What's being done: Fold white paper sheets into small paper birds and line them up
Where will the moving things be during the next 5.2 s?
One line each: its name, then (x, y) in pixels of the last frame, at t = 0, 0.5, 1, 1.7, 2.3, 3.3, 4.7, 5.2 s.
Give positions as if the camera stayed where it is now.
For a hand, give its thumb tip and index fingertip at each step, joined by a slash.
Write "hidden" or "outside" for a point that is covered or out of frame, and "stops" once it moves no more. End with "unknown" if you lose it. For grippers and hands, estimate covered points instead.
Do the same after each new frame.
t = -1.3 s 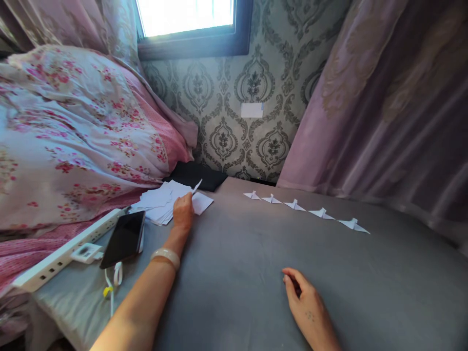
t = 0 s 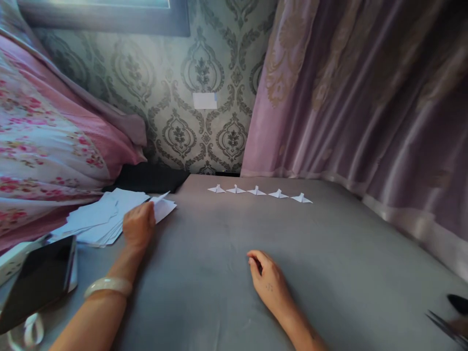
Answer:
small white square paper sheet: (158, 199) (250, 237) (248, 253) (244, 271) (247, 259) stops
left hand: (151, 210)/(154, 207) (237, 231)/(236, 232) (240, 243)/(239, 245) (239, 254)/(239, 245) (252, 278)/(239, 265) (235, 261)/(244, 258) (259, 288)/(255, 266) (258, 288)/(251, 267)
right hand: (254, 259)/(246, 258) (264, 245)/(256, 247) (269, 247)/(270, 232) (266, 277)/(250, 264) (260, 264)/(259, 272) (261, 258)/(265, 262) (259, 256)/(260, 254) (261, 251)/(260, 256)

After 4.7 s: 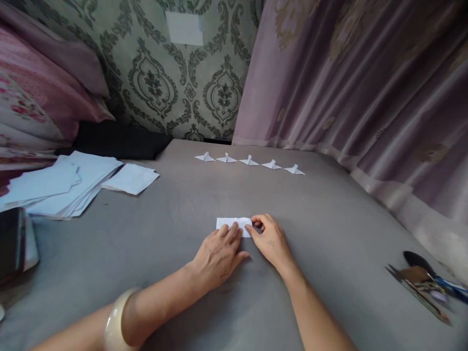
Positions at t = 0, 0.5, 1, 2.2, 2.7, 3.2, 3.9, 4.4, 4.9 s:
small white square paper sheet: (234, 227) (235, 228) (235, 227) (241, 232) (242, 225) (242, 224) (241, 225) (241, 224) (242, 212)
left hand: (248, 254)/(244, 234) (246, 253)/(240, 235) (232, 237)/(232, 239) (229, 233)/(238, 232) (235, 228)/(235, 232) (234, 226)/(231, 232) (233, 227)/(237, 225) (235, 229)/(233, 222) (240, 222)/(238, 223)
right hand: (249, 225)/(250, 223) (251, 220)/(249, 224) (253, 239)/(244, 232) (249, 229)/(243, 229) (249, 230)/(248, 239) (247, 227)/(250, 235) (248, 227)/(251, 230) (248, 228)/(246, 219) (252, 225)/(250, 225)

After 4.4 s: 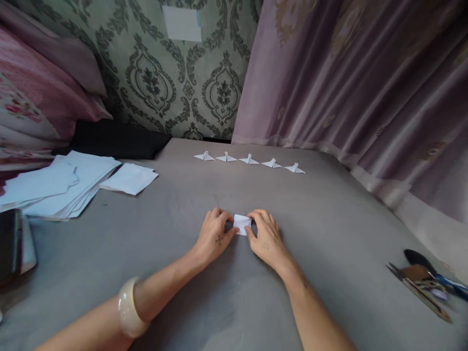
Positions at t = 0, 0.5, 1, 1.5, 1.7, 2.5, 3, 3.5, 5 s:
small white square paper sheet: (242, 224) (243, 212) (250, 227) (250, 232) (249, 232) (248, 234) (246, 227) (244, 219) (236, 212)
left hand: (235, 228)/(234, 222) (241, 222)/(239, 223) (241, 230)/(245, 230) (241, 232)/(238, 219) (242, 233)/(240, 219) (243, 228)/(238, 212) (248, 231)/(243, 231) (241, 221)/(236, 231) (231, 211)/(231, 215)
right hand: (248, 227)/(246, 219) (252, 225)/(251, 225) (255, 225)/(254, 227) (251, 228)/(251, 219) (250, 229)/(249, 229) (258, 224)/(250, 224) (253, 221)/(250, 227) (251, 223)/(248, 231) (257, 224)/(254, 215)

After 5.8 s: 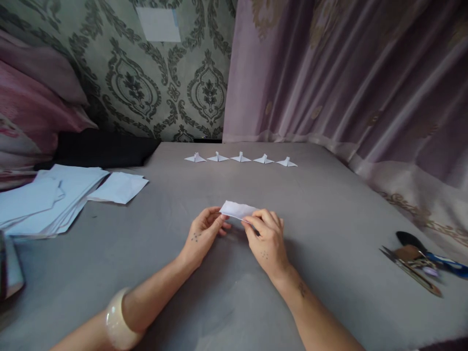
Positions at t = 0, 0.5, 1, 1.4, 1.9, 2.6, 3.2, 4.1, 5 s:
left hand: (227, 215)/(224, 210) (211, 222)/(216, 212) (233, 233)/(237, 233) (236, 232)/(239, 232) (238, 225)/(238, 225) (227, 215)/(228, 216) (233, 215)/(237, 202) (236, 228)/(241, 231) (229, 230)/(245, 232)
right hand: (246, 222)/(242, 222) (250, 229)/(236, 225) (254, 232)/(249, 232) (254, 235)/(250, 237) (253, 230)/(252, 235) (254, 231)/(241, 232) (252, 233)/(237, 231) (256, 228)/(253, 229) (249, 231)/(239, 229)

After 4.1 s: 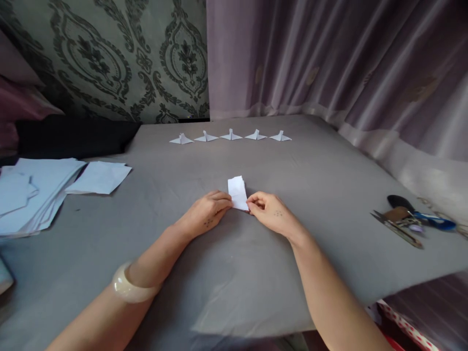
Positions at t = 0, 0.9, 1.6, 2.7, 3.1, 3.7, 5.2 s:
small white square paper sheet: (238, 193) (237, 192) (236, 192) (228, 184) (229, 197) (228, 195) (225, 194)
left hand: (229, 206)/(235, 209) (222, 210)/(240, 210) (223, 208)/(239, 211) (225, 202)/(230, 193) (226, 210)/(227, 212) (236, 209)/(233, 212) (228, 200)/(223, 207)
right hand: (250, 205)/(247, 206) (243, 208)/(233, 208) (237, 216)/(235, 217) (241, 198)/(235, 199) (244, 208)/(242, 208) (250, 206)/(245, 206) (251, 204)/(248, 204)

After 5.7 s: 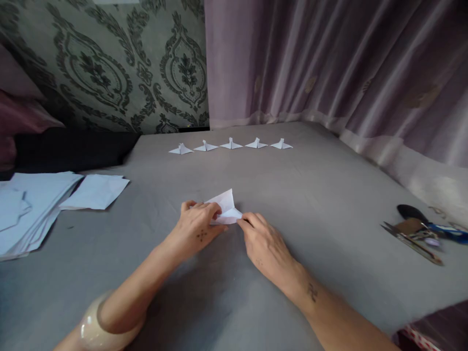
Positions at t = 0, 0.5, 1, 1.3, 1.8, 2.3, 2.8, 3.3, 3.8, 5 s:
left hand: (225, 223)/(221, 216) (214, 219)/(225, 222) (226, 215)/(233, 204) (231, 221)/(236, 223) (231, 226)/(239, 226) (235, 230)/(247, 222) (221, 216)/(237, 207) (216, 211)/(224, 211) (224, 224)/(228, 224) (227, 217)/(227, 221)
right hand: (250, 229)/(236, 231) (250, 231)/(232, 221) (253, 234)/(235, 228) (257, 230)/(239, 231) (262, 221)/(251, 221) (262, 221)/(251, 221) (252, 217)/(248, 213) (251, 223)/(241, 208) (249, 226)/(237, 225) (246, 224)/(236, 227)

